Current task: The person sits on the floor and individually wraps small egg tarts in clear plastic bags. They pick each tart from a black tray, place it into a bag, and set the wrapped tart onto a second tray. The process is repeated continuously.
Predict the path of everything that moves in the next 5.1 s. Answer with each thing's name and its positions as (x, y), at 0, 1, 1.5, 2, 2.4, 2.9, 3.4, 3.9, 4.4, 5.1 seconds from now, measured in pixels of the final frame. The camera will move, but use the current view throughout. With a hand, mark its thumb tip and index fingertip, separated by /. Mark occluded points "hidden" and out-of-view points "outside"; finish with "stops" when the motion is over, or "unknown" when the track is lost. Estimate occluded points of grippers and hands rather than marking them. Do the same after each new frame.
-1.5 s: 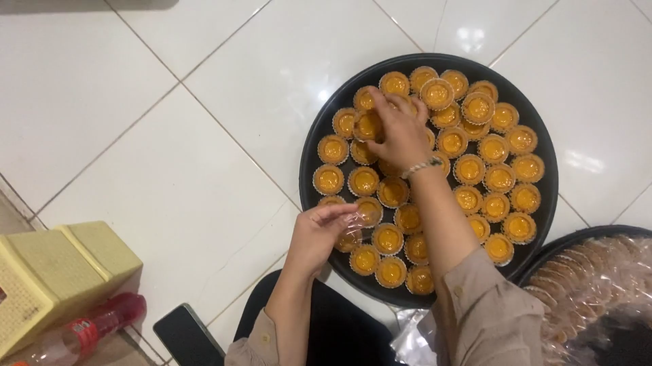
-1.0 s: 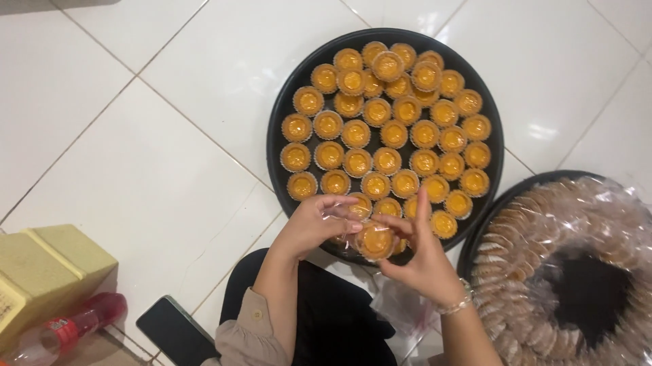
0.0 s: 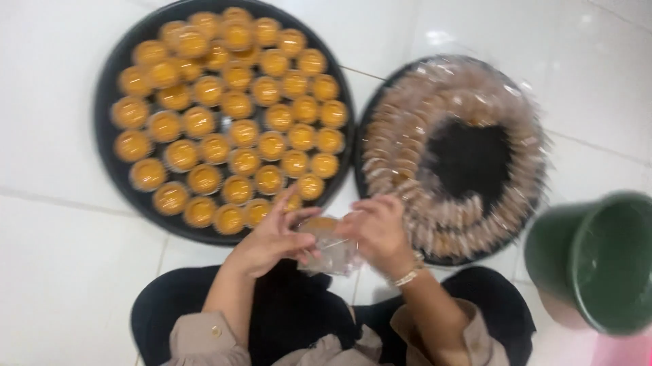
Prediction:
small egg tart: (163, 72) (163, 72) (163, 72) (163, 72) (163, 72) (161, 79) (229, 195) (226, 195) (232, 191) (222, 203)
small clear plastic bag: hidden hidden (336, 250) (306, 234) (154, 196) (120, 182) (186, 190) (204, 193) (214, 190) (212, 199)
left hand: (313, 240)/(297, 185) (276, 201)/(277, 189) (338, 242)/(314, 229) (316, 229)/(320, 227) (174, 196)/(169, 187) (173, 183)/(170, 178) (209, 183)/(205, 174) (224, 189)/(222, 173) (231, 196)/(229, 178) (240, 201)/(243, 184)
right hand: (349, 231)/(338, 232) (343, 254)/(341, 248) (350, 258)/(350, 255) (328, 245)/(359, 196) (206, 138)/(210, 124) (179, 96)/(147, 40) (247, 219)/(261, 132) (267, 196)/(259, 158) (261, 188)/(259, 168) (272, 175)/(266, 176)

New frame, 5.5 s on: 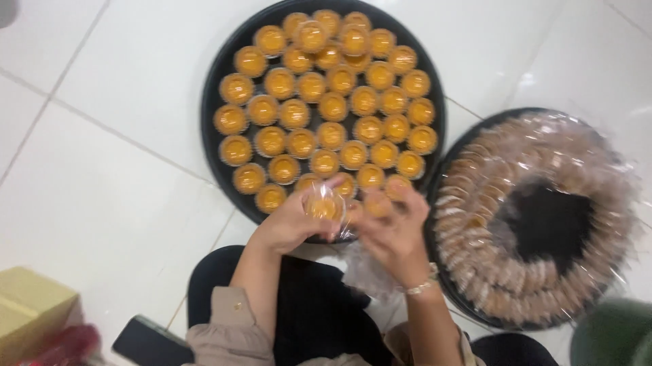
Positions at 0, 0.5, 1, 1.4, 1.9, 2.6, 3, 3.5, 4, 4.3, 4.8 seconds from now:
small egg tart: (324, 206) (580, 246) (570, 263) (570, 263) (570, 263) hidden hidden hidden hidden hidden hidden
small egg tart: (311, 36) (311, 36) (311, 36) (311, 36) (311, 36) (311, 36) (309, 36) (359, 195) (357, 211) (380, 225) (579, 252)
small clear plastic bag: (326, 205) (582, 246) (570, 263) (570, 263) (570, 263) hidden hidden hidden hidden hidden hidden
small clear plastic bag: hidden hidden hidden (399, 267) (407, 275) (346, 188) (321, 156) (336, 178) (360, 208) (387, 225) (580, 252)
left hand: (339, 230)/(341, 180) (338, 200)/(336, 170) (339, 195)/(336, 168) (390, 257)/(380, 240) (390, 268)/(395, 257) (326, 183)/(324, 166) (319, 169)/(321, 165) (330, 183)/(331, 173) (358, 209)/(356, 179) (380, 253)/(378, 185) (382, 218)/(371, 186)
right hand: (360, 227)/(356, 218) (573, 247)/(579, 251) (403, 283)/(409, 266) (394, 278)/(394, 271) (394, 290)/(406, 274) (407, 181)/(418, 175) (304, 61)/outside (364, 218)/(400, 137) (370, 218)/(372, 204) (388, 245)/(395, 231) (579, 254)/(580, 251)

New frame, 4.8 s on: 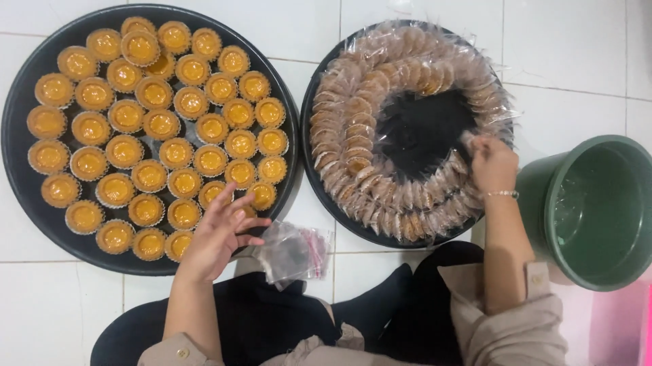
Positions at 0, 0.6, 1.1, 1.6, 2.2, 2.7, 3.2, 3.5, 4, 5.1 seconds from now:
small egg tart: (471, 144) (454, 153) hidden hidden hidden hidden hidden hidden hidden hidden
small egg tart: (140, 48) (140, 48) (140, 48) (134, 48) (218, 215) (219, 220) (209, 216) (198, 225) (461, 119) (449, 143)
small clear plastic bag: (471, 144) (454, 153) hidden hidden hidden hidden hidden hidden hidden hidden
small clear plastic bag: hidden hidden (283, 227) (143, 214) (193, 212) (202, 221) (199, 215) (192, 223) (461, 119) (449, 143)
left hand: (242, 212)/(236, 183) (215, 202)/(217, 177) (279, 227)/(283, 218) (154, 210)/(163, 206) (189, 214)/(189, 206) (198, 218)/(197, 209) (207, 224)/(201, 199) (223, 244)/(213, 187) (236, 224)/(235, 189) (285, 246)/(282, 229)
right hand: (476, 145)/(476, 142) (305, 249)/(303, 238) (294, 219)/(318, 182) (128, 74)/(128, 5) (235, 237)/(230, 145) (238, 240)/(236, 164) (231, 225)/(231, 194) (256, 226)/(250, 193) (469, 123)/(476, 125) (299, 246)/(300, 241)

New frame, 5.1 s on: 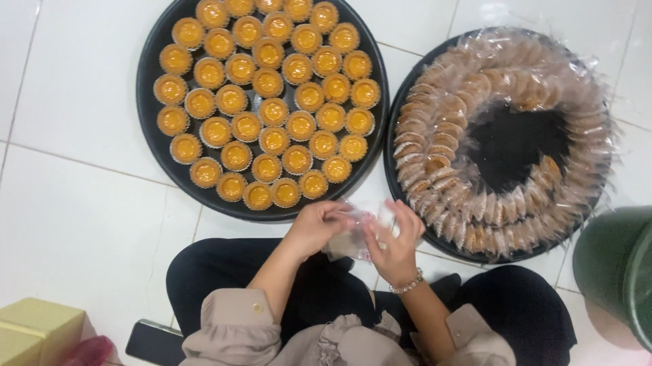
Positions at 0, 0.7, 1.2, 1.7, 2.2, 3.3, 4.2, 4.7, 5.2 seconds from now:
small egg tart: (313, 184) (311, 181) (311, 187) (326, 186) (309, 193) (549, 149) stops
small egg tart: (336, 169) (336, 169) (336, 169) (336, 169) (336, 169) (336, 169) (336, 169) (331, 165) (322, 201)
small clear plastic bag: (357, 221) (261, 169) (280, 182) (292, 184) (304, 190) (550, 149) (545, 153) stops
left hand: (353, 224)/(351, 208) (259, 168)/(252, 152) (283, 176)/(285, 166) (293, 186)/(294, 170) (305, 197)/(302, 171) (324, 185)/(323, 162) (299, 183)/(299, 170) (297, 178)/(295, 170) (305, 181)/(305, 172)
right hand: (365, 227)/(368, 223) (310, 199)/(308, 143) (308, 210)/(348, 132) (329, 206)/(364, 137) (330, 212)/(356, 149) (555, 165)/(556, 170) (365, 235)/(364, 231) (323, 184)/(350, 143) (317, 224)/(360, 152)

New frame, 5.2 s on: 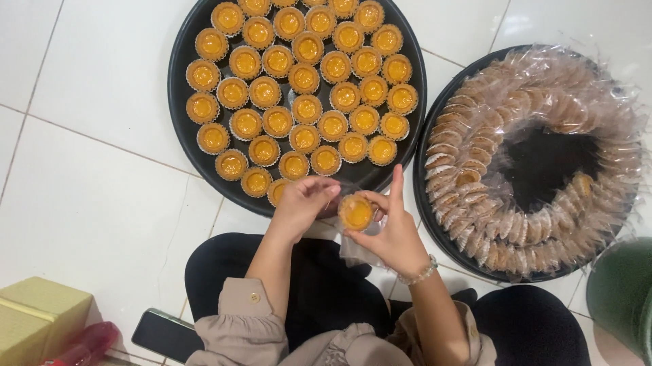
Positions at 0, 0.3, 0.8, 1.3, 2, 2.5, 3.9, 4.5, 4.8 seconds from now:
small egg tart: (356, 212) (358, 210) (344, 204) (585, 172) (589, 177) stops
small egg tart: (382, 150) (382, 150) (382, 150) (382, 150) (382, 150) (382, 150) (382, 173) (358, 207) (348, 203)
small clear plastic bag: (344, 200) (358, 206) (351, 201) (585, 172) (589, 177) stops
small clear plastic bag: hidden hidden hidden hidden hidden (363, 215) (346, 192) (361, 206) (356, 204)
left hand: (338, 189)/(337, 180) (356, 210)/(352, 191) (361, 225)/(360, 183) (364, 203)/(359, 179) (340, 179)/(349, 168) (359, 219)/(358, 208) (342, 190)/(341, 177) (357, 217)/(352, 184) (371, 225)/(368, 178)
right hand: (347, 235)/(399, 166) (351, 230)/(397, 169) (394, 207)/(378, 203) (610, 181)/(602, 189) (444, 230)/(444, 216) (376, 224)/(389, 213) (368, 187)/(411, 139) (382, 211)/(385, 189) (403, 207)/(395, 202)

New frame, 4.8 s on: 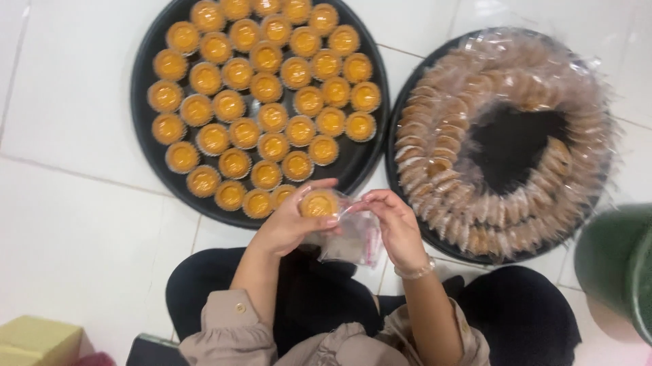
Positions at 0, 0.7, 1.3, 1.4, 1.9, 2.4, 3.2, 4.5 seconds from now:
small egg tart: (318, 205) (555, 137) (560, 139) (560, 139) (560, 139) (560, 139) (560, 139) hidden
small egg tart: (324, 149) (324, 149) (324, 149) (324, 149) (324, 149) (324, 150) (312, 203) (566, 135)
small clear plastic bag: (326, 205) (555, 137) (560, 139) (560, 139) (560, 139) (560, 139) (560, 139) hidden
small clear plastic bag: hidden hidden hidden hidden (357, 223) (291, 180) (316, 202) (565, 135)
left hand: (340, 225)/(335, 178) (323, 193)/(323, 171) (282, 170)/(287, 157) (272, 170)/(276, 157) (370, 251)/(359, 195) (284, 182)/(281, 170) (317, 207)/(314, 174) (307, 175)/(313, 161)
right hand: (373, 203)/(365, 198) (568, 137)/(568, 137) (384, 233)/(387, 228) (372, 218)/(371, 209) (378, 213)/(379, 209) (317, 174)/(341, 121) (342, 205)/(343, 175) (562, 123)/(551, 129)

